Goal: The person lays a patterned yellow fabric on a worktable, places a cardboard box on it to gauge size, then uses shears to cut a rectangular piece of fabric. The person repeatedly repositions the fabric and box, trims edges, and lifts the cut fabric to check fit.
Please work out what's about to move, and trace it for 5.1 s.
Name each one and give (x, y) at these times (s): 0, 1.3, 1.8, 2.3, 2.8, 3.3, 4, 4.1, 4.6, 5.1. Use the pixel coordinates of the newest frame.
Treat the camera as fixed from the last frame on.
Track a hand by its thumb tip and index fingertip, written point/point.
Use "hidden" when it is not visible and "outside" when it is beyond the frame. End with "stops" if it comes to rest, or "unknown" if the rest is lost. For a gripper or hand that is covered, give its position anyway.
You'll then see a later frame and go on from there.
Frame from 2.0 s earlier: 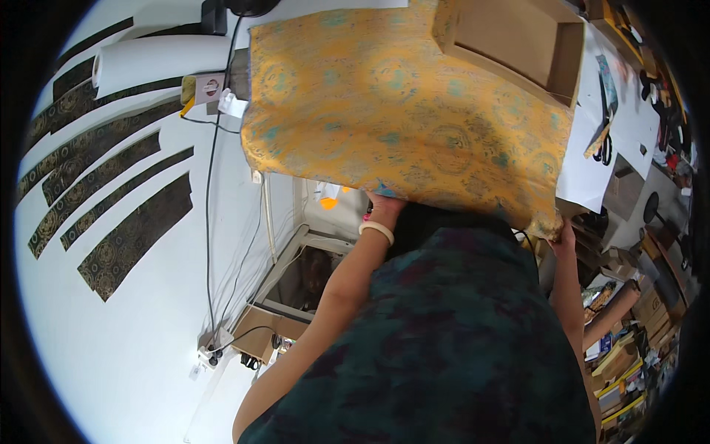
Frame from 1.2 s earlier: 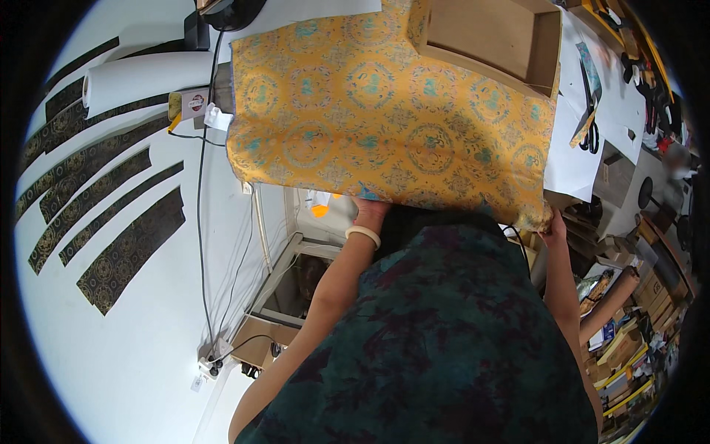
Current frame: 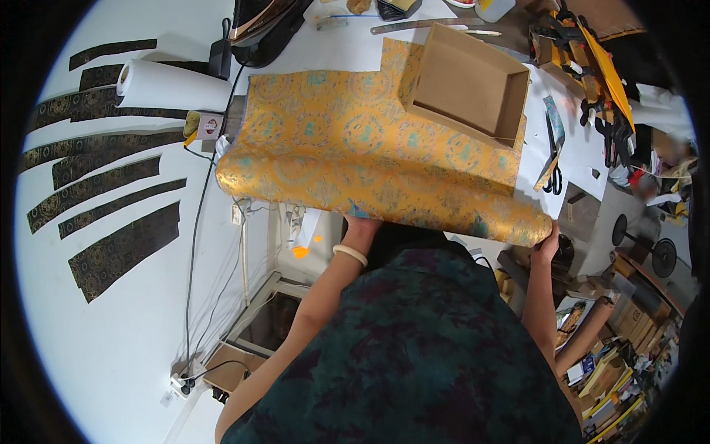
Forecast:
yellow patterned fabric roll: (377, 161) (383, 143) (390, 149) (407, 129) (399, 142) stops
open cardboard box: (468, 85) (468, 85) (468, 87) (518, 100) (536, 98) stops
yellow covered board: (605, 69) (605, 69) (605, 69) (605, 69) (605, 69) (605, 69) (605, 69) (605, 69) (612, 71) (648, 75)
left hand: (337, 189)/(364, 171) (334, 156)/(347, 147) (334, 168)/(345, 156) (377, 132)/(385, 122) (371, 139)/(376, 150) (360, 156)/(362, 160) (422, 124)/(421, 126) (400, 122)/(398, 123) (569, 70)/(567, 72) (589, 62)/(584, 64)
right hand: (555, 221)/(548, 216) (470, 192)/(466, 166) (513, 119)/(516, 129) (553, 137)/(554, 143) (579, 168)/(589, 160) (666, 290)/(677, 305) unknown

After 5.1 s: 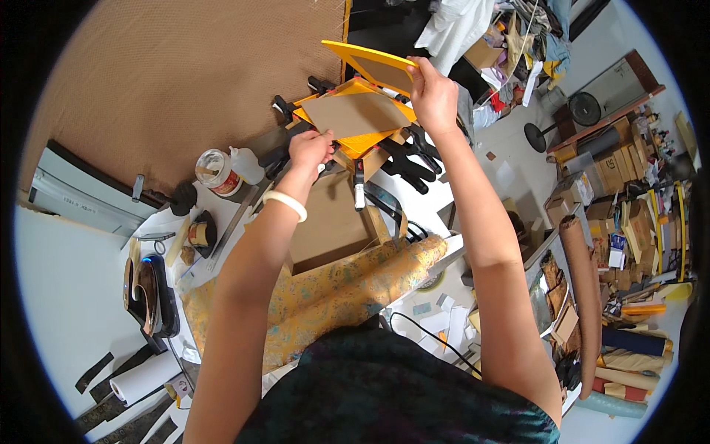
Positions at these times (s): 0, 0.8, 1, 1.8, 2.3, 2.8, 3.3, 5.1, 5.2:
yellow patterned fabric roll: (316, 294) (316, 294) (316, 294) (327, 308) (320, 313) (310, 311) (324, 321) (315, 297) (315, 297)
open cardboard box: (331, 220) (331, 220) (331, 220) (331, 220) (331, 220) (331, 220) (331, 220) (301, 246) (303, 252)
rounded-corner cardboard sheet: (355, 113) (249, 242) (298, 235) (254, 277) (245, 306) (257, 271) (267, 298) (241, 303) (241, 303)
yellow covered board: (375, 67) (355, 118) stops
left hand: (332, 132)/(330, 141) (235, 311)/(232, 309) (270, 332)/(258, 322) (275, 352)/(262, 341) (253, 361)/(242, 354) (224, 373)/(227, 374) (234, 370)/(232, 372) (238, 331)/(213, 328) (238, 330)/(213, 327)
right hand: (413, 71)/(412, 65) (316, 210)/(312, 192) (346, 228)/(345, 220) (287, 277)/(287, 278) (269, 297)/(270, 297) (287, 282)/(285, 284) (298, 288)/(296, 289) (334, 279)/(326, 271) (335, 283)/(327, 275)

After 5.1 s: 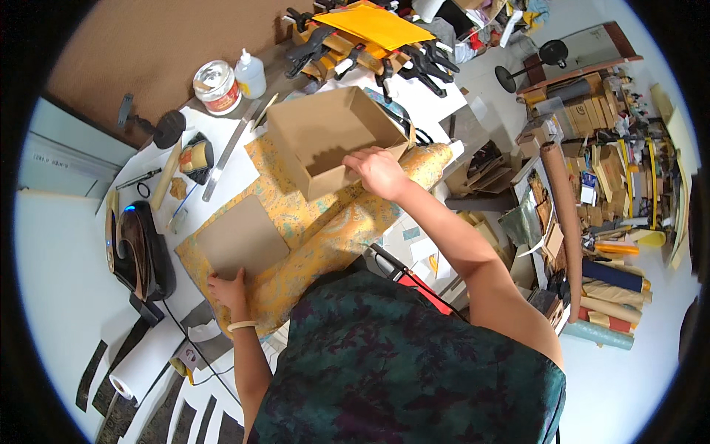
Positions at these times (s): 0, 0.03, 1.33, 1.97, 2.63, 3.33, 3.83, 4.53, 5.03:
yellow patterned fabric roll: (311, 233) (311, 233) (311, 233) (311, 233) (311, 233) (311, 233) (311, 233) (308, 242) (282, 236)
open cardboard box: (333, 139) (338, 143) (437, 89) (425, 85) stops
rounded-corner cardboard sheet: (241, 239) (242, 238) (234, 245) (235, 249) (241, 241) (222, 246) (251, 249) (257, 220) (259, 187)
large black shears: (410, 130) (410, 130) (410, 130) (407, 128) (471, 157) (268, 206) (289, 203) (284, 189) (291, 166)
left hand: (242, 272)/(213, 275) (242, 271)/(213, 275) (236, 276)/(209, 276) (235, 280)/(209, 280) (239, 271)/(214, 276) (207, 283)/(206, 278) (227, 278)/(216, 280) (181, 268)/(185, 269) (211, 263)/(198, 257)
right hand: (363, 176)/(354, 168) (368, 179)/(359, 171) (453, 107)/(452, 108) (414, 151)/(419, 141) (497, 175)/(497, 160) (270, 226)/(285, 212) (294, 226)/(306, 213) (285, 206)/(296, 195) (292, 183)/(305, 177)

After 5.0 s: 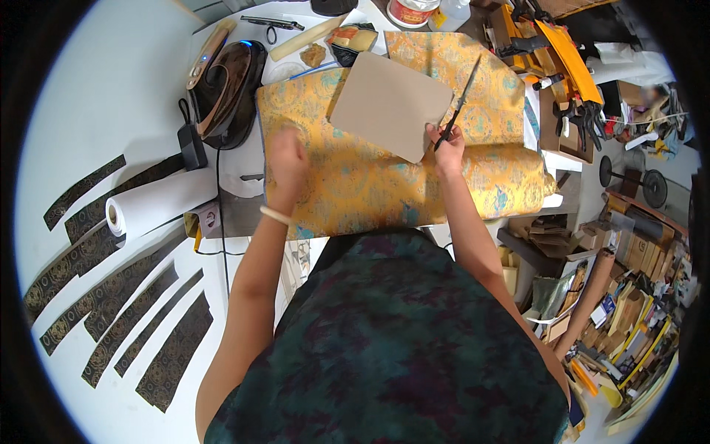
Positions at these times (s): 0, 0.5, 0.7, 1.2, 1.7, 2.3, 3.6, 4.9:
yellow patterned fabric roll: (399, 166) (399, 166) (399, 166) (399, 166) (398, 165) (407, 158) (427, 158) (424, 156)
rounded-corner cardboard sheet: (390, 107) (342, 135) stops
large black shears: (455, 113) (390, 106) (377, 105) (401, 119) (400, 121) (448, 138) (498, 222) (518, 141)
left hand: (300, 143)/(291, 129) (303, 160)/(293, 141) (313, 166)/(300, 144) (314, 167)/(304, 144) (314, 168)/(308, 149) (317, 171)/(308, 151) (378, 180)/(381, 169) (374, 210)/(379, 217)
right hand: (430, 125)/(444, 130) (381, 131)/(393, 125) (380, 132)/(396, 128) (387, 146)/(405, 142) (390, 147)/(406, 142) (441, 164)/(449, 160) (472, 220)/(478, 233) (521, 168)/(527, 156)

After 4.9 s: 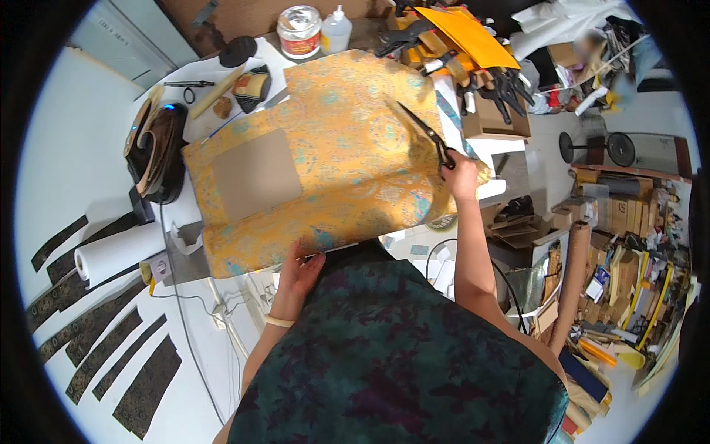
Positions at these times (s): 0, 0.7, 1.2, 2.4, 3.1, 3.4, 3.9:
yellow patterned fabric roll: (333, 178) (344, 168) (328, 188) (240, 202) (460, 137) (475, 150) (322, 196)
rounded-corner cardboard sheet: (256, 174) (256, 174) (255, 177) (317, 220) (553, 96) (589, 163) (565, 243)
large black shears: (435, 140) (470, 149) stops
left hand: (298, 238)/(309, 245) (319, 223)/(318, 222) (325, 227)/(320, 227) (290, 250)/(276, 228) (367, 333)/(324, 184) (362, 340)/(357, 180) (268, 165)/(277, 146)
right hand: (446, 168)/(451, 153) (480, 159)/(479, 156) (280, 158)/(269, 130) (365, 167)/(352, 173) (542, 139)/(537, 129) (559, 187)/(563, 173) (519, 253)/(525, 239)

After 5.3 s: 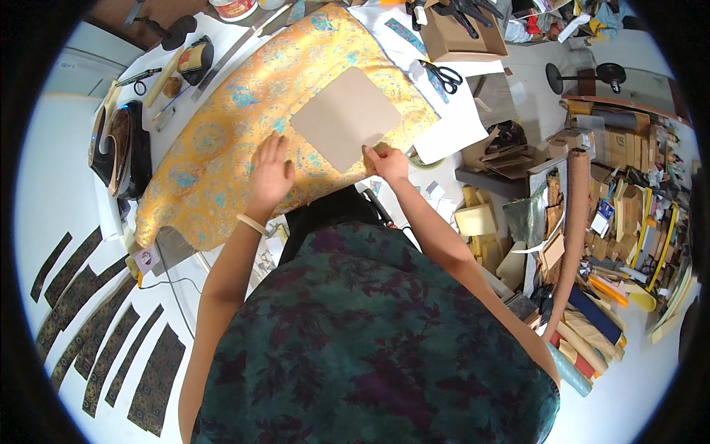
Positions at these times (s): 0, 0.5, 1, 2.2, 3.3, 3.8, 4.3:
yellow patterned fabric roll: (283, 128) (283, 128) (283, 128) (283, 128) (279, 141) stops
large black shears: (440, 74) (440, 74) (438, 73) (436, 97) (413, 113) (419, 200) (420, 214)
left hand: (289, 163)/(285, 139) (329, 167)/(327, 147) (335, 171)/(323, 153) (324, 179)/(314, 167) (331, 200)/(334, 192) (331, 195)/(338, 180) (325, 201)/(330, 197)
right hand: (365, 153)/(372, 164) (423, 282)/(424, 279) (448, 90)/(446, 77) (435, 118)/(435, 112) (418, 134)/(421, 130) (431, 214)/(426, 207) (422, 224)/(422, 221)

